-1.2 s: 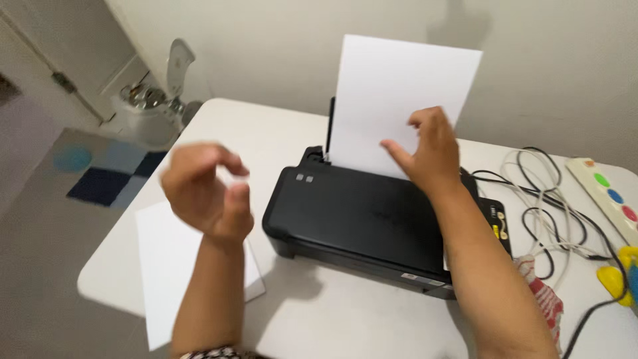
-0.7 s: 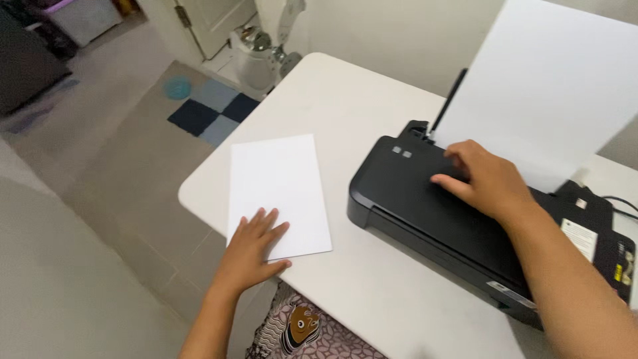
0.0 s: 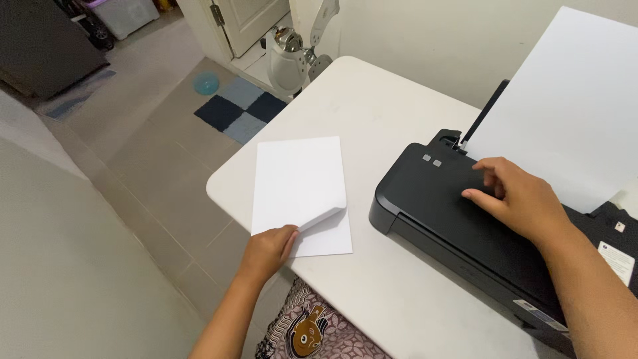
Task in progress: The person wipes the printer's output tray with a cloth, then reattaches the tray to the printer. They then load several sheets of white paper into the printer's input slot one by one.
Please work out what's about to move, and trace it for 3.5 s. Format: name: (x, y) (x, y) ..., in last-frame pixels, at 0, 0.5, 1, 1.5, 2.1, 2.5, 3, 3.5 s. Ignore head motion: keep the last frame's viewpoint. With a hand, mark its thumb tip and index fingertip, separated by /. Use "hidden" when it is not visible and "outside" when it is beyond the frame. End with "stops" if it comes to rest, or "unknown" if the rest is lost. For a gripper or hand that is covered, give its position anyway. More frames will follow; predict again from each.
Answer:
white sheet of paper: (299, 187) (321, 146) (501, 153) outside outside (632, 105) (626, 113) (606, 125)
left hand: (295, 234)/(293, 231) (289, 202)/(301, 193) (444, 239)/(458, 231) (520, 100)/(518, 70) (505, 117)/(511, 78) (498, 119)/(511, 82) (499, 123)/(511, 92) (496, 129)/(500, 103)
right hand: (464, 198)/(478, 172) (464, 192)/(467, 168) (541, 164)/(537, 155) outside outside (621, 164)/outside (624, 171)/outside (596, 191)/(624, 200)

